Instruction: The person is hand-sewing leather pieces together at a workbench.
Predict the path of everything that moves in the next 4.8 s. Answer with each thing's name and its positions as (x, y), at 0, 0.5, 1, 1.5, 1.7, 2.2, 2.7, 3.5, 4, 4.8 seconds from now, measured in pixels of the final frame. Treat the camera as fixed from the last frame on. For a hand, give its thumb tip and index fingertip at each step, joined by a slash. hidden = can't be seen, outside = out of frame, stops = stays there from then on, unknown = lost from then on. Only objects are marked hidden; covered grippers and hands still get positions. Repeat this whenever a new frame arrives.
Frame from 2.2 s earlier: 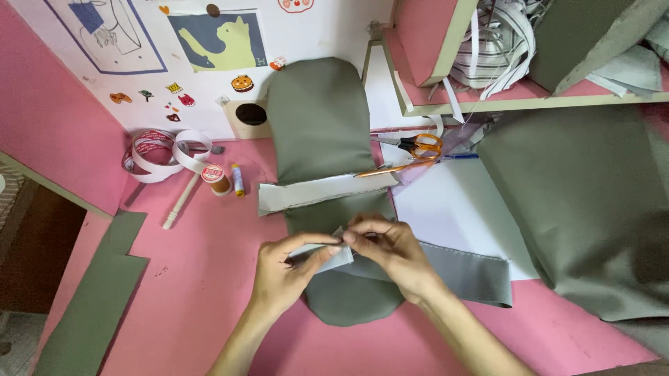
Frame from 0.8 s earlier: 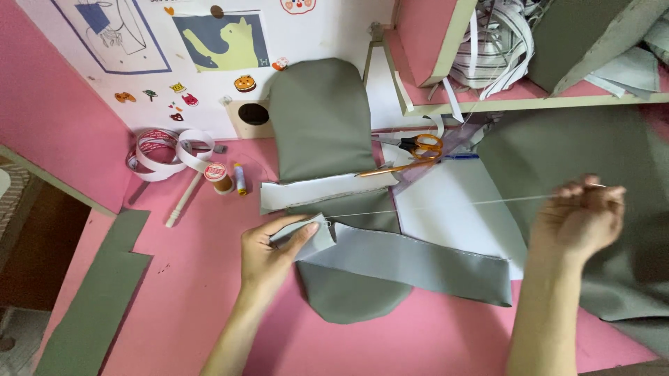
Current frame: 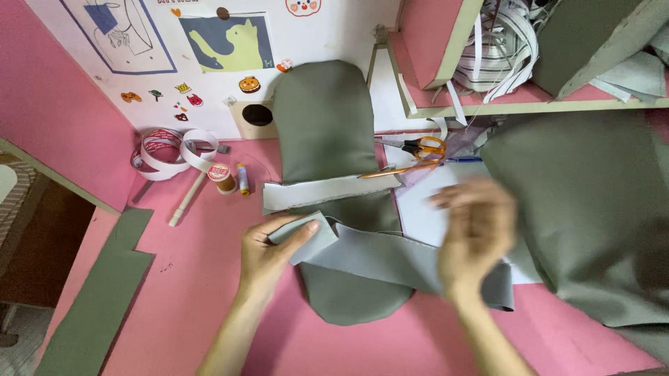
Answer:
long grey-green leather strip: (387, 258) (421, 267) (421, 267) (421, 268) (422, 267) (422, 267) (420, 266) (391, 258) (387, 258) (417, 266)
sewing needle with white thread: (437, 198) (337, 238) (340, 237) (342, 240) (344, 242) (347, 247) (344, 241) (466, 210) (404, 217) (328, 227)
left hand: (316, 226)/(314, 219) (323, 229)/(319, 224) (325, 231)/(320, 227) (330, 237)/(329, 234) (332, 240)/(330, 237) (339, 248)/(338, 243) (337, 245)/(335, 240) (321, 228)/(318, 225) (317, 226)/(312, 219) (316, 228)/(312, 222)
right hand: (459, 200)/(471, 193) (341, 247)/(340, 242) (345, 244)/(342, 241) (349, 241)/(346, 241) (350, 240)/(348, 243) (355, 242)/(350, 247) (346, 243)/(345, 240) (455, 224)/(469, 219) unknown

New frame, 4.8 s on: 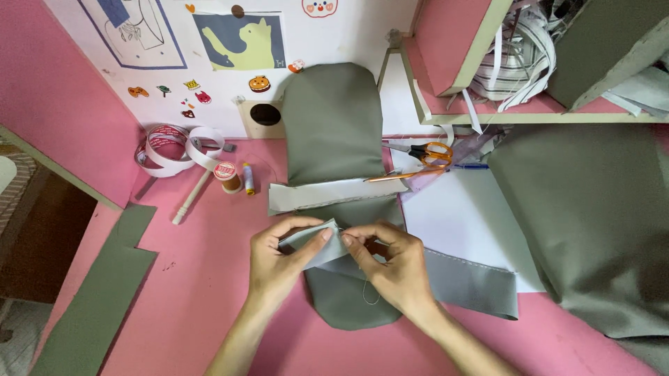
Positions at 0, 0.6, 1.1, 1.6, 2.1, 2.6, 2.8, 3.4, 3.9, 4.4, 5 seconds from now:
long grey-green leather strip: (431, 275) (432, 275) (380, 267) (377, 270) (378, 267) (380, 270) (381, 269) (394, 265) (393, 267) (378, 270) (372, 269)
sewing needle with white thread: (341, 232) (340, 232) (349, 230) (348, 241) (351, 237) (353, 245) (372, 225) (623, 185) outside (349, 234) (348, 241)
left hand: (329, 233)/(325, 226) (330, 235)/(328, 233) (339, 245)/(340, 242) (345, 253)/(343, 248) (346, 253)/(344, 248) (350, 256)/(346, 251) (346, 254)/(343, 248) (336, 245)/(335, 239) (339, 250)/(337, 244) stops
right hand: (347, 240)/(343, 236) (346, 243)/(342, 239) (359, 227)/(350, 224) (353, 243)/(346, 247) (361, 229)/(354, 235) (356, 242)/(350, 249) (386, 231)/(384, 217) (607, 187)/(608, 197) (633, 178)/(639, 191) (356, 231)/(354, 230) (363, 235)/(351, 239)

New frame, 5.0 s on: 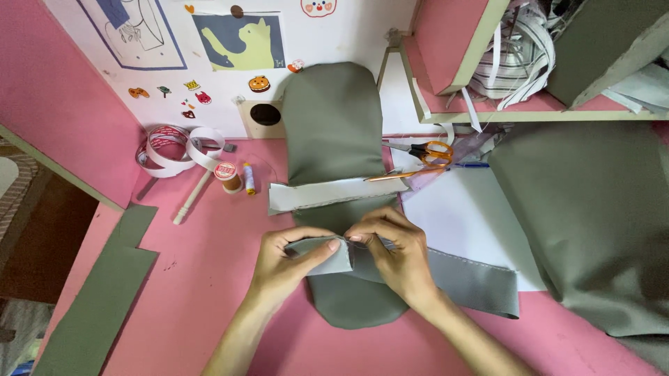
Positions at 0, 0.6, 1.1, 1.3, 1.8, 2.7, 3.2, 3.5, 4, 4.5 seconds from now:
long grey-green leather strip: (371, 265) (369, 266) (370, 267) (371, 267) (372, 268) (380, 271) (377, 274) (376, 268) (391, 264) (394, 265)
sewing needle with white thread: (347, 237) (346, 241) (346, 245) (347, 246) (347, 249) (354, 246) (346, 232) (365, 237) (412, 251) (465, 265)
left hand: (338, 244)/(339, 240) (340, 247)/(339, 242) (344, 250)/(343, 246) (344, 252)/(343, 247) (346, 257)/(346, 254) (347, 253)/(349, 249) (341, 244)/(341, 237) (343, 247)/(343, 240) (330, 237)/(332, 229) (337, 239)/(332, 235)
right hand: (362, 231)/(349, 235) (363, 231)/(347, 239) (371, 231)/(348, 241) (370, 229)/(348, 241) (369, 232)/(349, 247) (360, 239)/(356, 244) (352, 248)/(350, 230) (385, 234)/(377, 244) outside (488, 253)/(503, 248)

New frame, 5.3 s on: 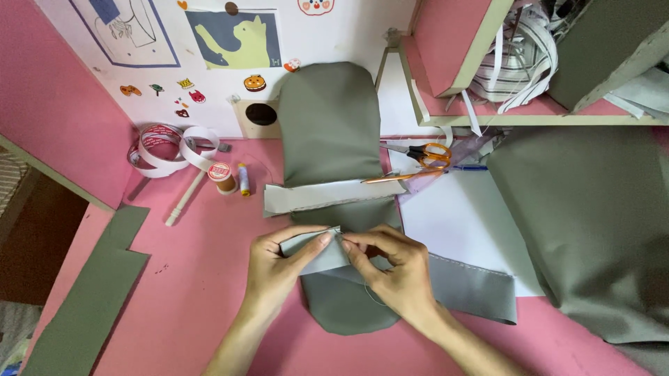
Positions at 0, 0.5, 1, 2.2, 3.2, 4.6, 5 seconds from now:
long grey-green leather strip: (435, 282) (435, 285) (435, 284) (437, 282) (396, 270) (374, 277) (376, 278)
sewing needle with white thread: (340, 236) (342, 240) (341, 238) (344, 236) (518, 196) (359, 245) (358, 248)
left hand: (328, 238)/(331, 231) (329, 239)/(326, 228) (330, 240)/(327, 238) (335, 246)/(335, 240) (341, 248)/(339, 243) (344, 249)/(342, 246) (346, 251)/(345, 247)
right hand: (346, 245)/(341, 238) (348, 250)/(344, 242) (348, 250)/(344, 243) (354, 256)/(358, 258) (526, 179)/(533, 179) (359, 249)/(357, 247) (358, 252)/(358, 250)

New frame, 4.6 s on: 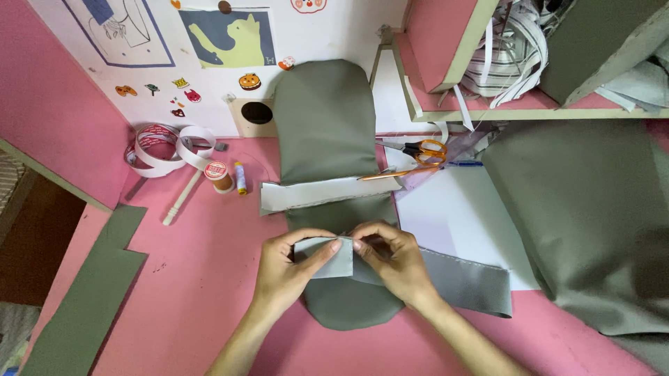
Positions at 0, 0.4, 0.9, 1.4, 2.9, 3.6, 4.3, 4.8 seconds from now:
long grey-green leather strip: (369, 272) (371, 272) (371, 273) (373, 273) (374, 276) (375, 273) (392, 267) (439, 281)
left hand: (339, 244)/(336, 241) (341, 246)/(340, 242) (342, 248)/(341, 245) (343, 249)/(344, 245) (348, 255)/(348, 250) (346, 249)/(344, 244) (330, 235)/(328, 230) (339, 245)/(335, 232)
right hand: (353, 244)/(352, 242) (353, 247)/(352, 246) (355, 246)/(353, 246) (355, 247)/(354, 245) (373, 253)/(356, 251) (379, 241)/(378, 250) (627, 313)/(637, 273) (353, 255)/(351, 253)

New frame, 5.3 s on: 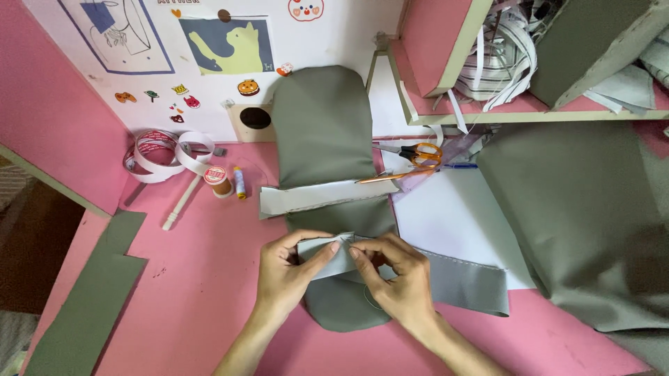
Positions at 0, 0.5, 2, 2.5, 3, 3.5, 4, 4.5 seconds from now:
long grey-green leather strip: (435, 279) (437, 279) (389, 273) (393, 268) (394, 269) (377, 274) stops
sewing needle with white thread: (348, 243) (349, 242) (392, 220) (605, 156) (528, 167) (359, 236) (359, 239) (354, 244)
left hand: (337, 245)/(335, 240) (337, 246)/(335, 241) (352, 263)/(354, 260) (343, 253)/(341, 247) (341, 252)/(341, 247) (338, 245)/(336, 241) (339, 246)/(336, 241) (343, 250)/(340, 247)
right hand: (355, 252)/(351, 248) (355, 252)/(351, 249) (389, 240)/(391, 234) (588, 161)/(595, 164) (524, 176)/(528, 170) (360, 242)/(355, 236) (361, 243)/(355, 239) (376, 246)/(354, 244)

